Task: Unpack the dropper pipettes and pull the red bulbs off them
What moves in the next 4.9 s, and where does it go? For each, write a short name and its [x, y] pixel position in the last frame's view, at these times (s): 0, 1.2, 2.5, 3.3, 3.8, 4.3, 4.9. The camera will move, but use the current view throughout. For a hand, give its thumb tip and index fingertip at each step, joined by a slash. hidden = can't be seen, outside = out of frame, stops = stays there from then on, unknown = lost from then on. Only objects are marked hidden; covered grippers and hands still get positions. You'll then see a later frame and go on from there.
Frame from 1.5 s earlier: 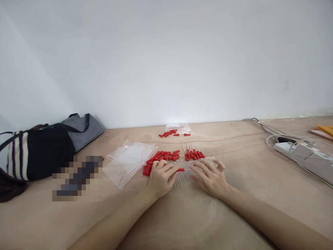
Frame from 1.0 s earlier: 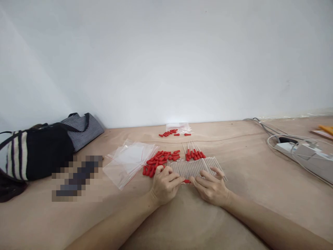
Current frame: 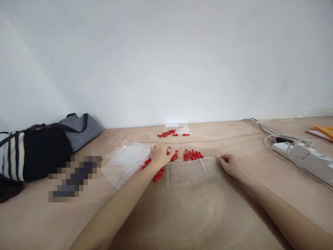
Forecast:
red rubber bulb: hidden [201, 156] [174, 162] [177, 179] [162, 153] hidden hidden
clear glass pipette tube: hidden hidden [186, 154] [184, 180] [209, 163] [207, 167] hidden
left hand: [174, 151]/[172, 149] [159, 167]/[161, 169] [175, 163]/[177, 160] [173, 176]/[172, 181] [167, 153]/[166, 151] [166, 170]/[166, 172] [163, 170]/[164, 173]
right hand: [221, 159]/[218, 161] [207, 151]/[206, 154] [189, 155]/[191, 156] [196, 178]/[191, 179] [209, 160]/[204, 161] [210, 166]/[203, 163] [204, 150]/[203, 153]

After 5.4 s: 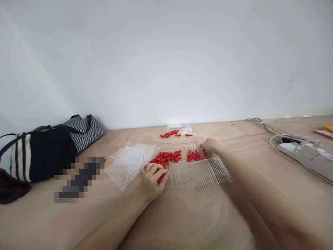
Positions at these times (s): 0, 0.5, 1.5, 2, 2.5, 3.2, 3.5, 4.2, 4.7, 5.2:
red rubber bulb: [197, 161] [190, 171] [187, 182] [173, 172] [154, 152] hidden hidden hidden hidden hidden
clear glass pipette tube: [199, 154] [202, 167] [193, 182] [211, 163] [228, 169] hidden hidden hidden hidden hidden
red rubber bulb: hidden hidden hidden hidden hidden hidden hidden [186, 169] [179, 169] [183, 178]
clear glass pipette tube: hidden hidden hidden hidden hidden hidden hidden [182, 154] [192, 163] [190, 178]
left hand: [168, 172]/[168, 175] [184, 178]/[183, 171] [184, 180]/[186, 182] [172, 171]/[175, 171] [160, 153]/[159, 152] [165, 170]/[167, 171] [165, 170]/[167, 172] [185, 176]/[182, 169] [180, 169]/[182, 167] [184, 178]/[184, 178]

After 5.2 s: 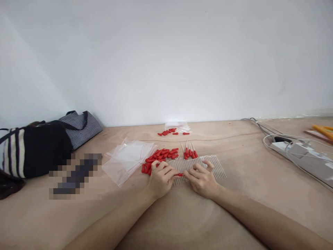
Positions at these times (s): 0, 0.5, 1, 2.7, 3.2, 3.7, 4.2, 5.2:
red rubber bulb: [179, 175] [179, 177] [160, 152] hidden hidden hidden hidden hidden
clear glass pipette tube: [186, 174] [186, 177] [211, 158] hidden hidden hidden hidden hidden
red rubber bulb: [196, 154] [196, 154] [196, 154] [200, 148] [182, 172] [180, 175] [183, 180] hidden
clear glass pipette tube: hidden hidden hidden [199, 139] [194, 170] [186, 174] [188, 180] [213, 164]
left hand: [180, 175]/[180, 175] [176, 173]/[177, 176] [166, 152]/[166, 152] [156, 164]/[158, 165] [182, 176]/[182, 171] [181, 174]/[181, 174] [178, 177]/[180, 180] [157, 171]/[162, 171]
right hand: [190, 173]/[185, 174] [194, 175]/[189, 176] [209, 157]/[206, 155] [199, 140]/[198, 143] [189, 173]/[189, 172] [190, 174]/[185, 172] [194, 178]/[189, 179] [215, 164]/[208, 162]

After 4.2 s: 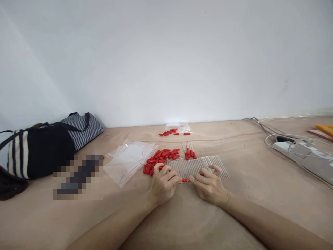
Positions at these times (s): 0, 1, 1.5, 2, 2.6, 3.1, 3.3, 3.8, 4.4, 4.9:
clear glass pipette tube: [190, 181] [215, 165] hidden hidden hidden hidden hidden hidden hidden hidden
red rubber bulb: hidden [195, 155] [195, 155] [195, 156] [240, 155] [179, 175] [178, 175] [183, 182] [164, 172] [151, 163]
clear glass pipette tube: hidden hidden hidden hidden [232, 144] [191, 174] [189, 174] [190, 180] [210, 154] [184, 157]
left hand: [179, 177]/[181, 180] [159, 171]/[164, 172] [161, 171]/[167, 175] [164, 171]/[168, 175] [167, 171]/[170, 174] [181, 176]/[182, 175] [181, 176]/[181, 176] [183, 181]/[182, 182] [166, 173]/[168, 174] [154, 163]/[157, 158]
right hand: [195, 179]/[190, 180] [217, 165]/[210, 163] [214, 156]/[210, 155] [190, 140]/[192, 142] [228, 142]/[228, 148] [191, 173]/[191, 175] [191, 176]/[188, 173] [195, 178]/[191, 179] [207, 155]/[203, 157] [180, 160]/[182, 155]

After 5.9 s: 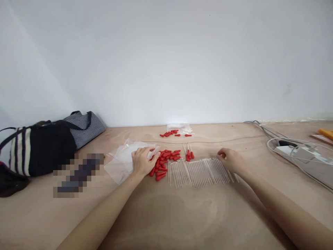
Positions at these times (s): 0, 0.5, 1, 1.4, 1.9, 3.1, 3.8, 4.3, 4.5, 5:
red rubber bulb: [193, 155] [192, 155] [196, 150] [184, 182] [166, 174] hidden hidden hidden hidden hidden
clear glass pipette tube: [190, 147] [190, 148] [190, 162] [191, 182] [200, 175] hidden hidden hidden hidden hidden
red rubber bulb: hidden hidden hidden [186, 151] [186, 151] [186, 151] [187, 152] [190, 151] [193, 152] [186, 180]
clear glass pipette tube: hidden hidden hidden [188, 144] [188, 144] [188, 144] [188, 144] [193, 145] [198, 149] [192, 179]
left hand: [158, 153]/[155, 151] [156, 161]/[157, 160] [161, 164]/[162, 163] [187, 187]/[187, 181] [171, 175]/[172, 177] [170, 179]/[173, 179] [171, 179]/[173, 180] [170, 178]/[173, 179] [170, 177]/[173, 175] [185, 181]/[186, 179]
right hand: [217, 155]/[217, 156] [192, 153]/[193, 156] [199, 148]/[195, 151] [195, 184]/[188, 182] [200, 176]/[198, 177] [196, 153]/[196, 151] [191, 148]/[189, 148] [194, 148]/[193, 150] [200, 152]/[195, 152] [197, 180]/[189, 179]

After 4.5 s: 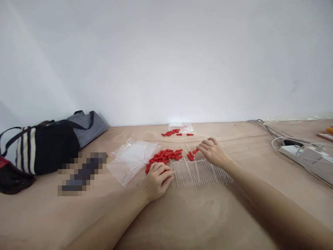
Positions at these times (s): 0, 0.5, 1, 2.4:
red rubber bulb: [195, 151] [188, 179] [188, 182] hidden
clear glass pipette tube: [200, 148] [194, 179] [194, 182] [202, 167]
left hand: [172, 176]/[175, 175] [187, 181]/[188, 178] [184, 180]/[184, 182] [161, 173]/[165, 171]
right hand: [202, 151]/[197, 151] [199, 180]/[191, 178] [198, 181]/[192, 181] [200, 160]/[199, 157]

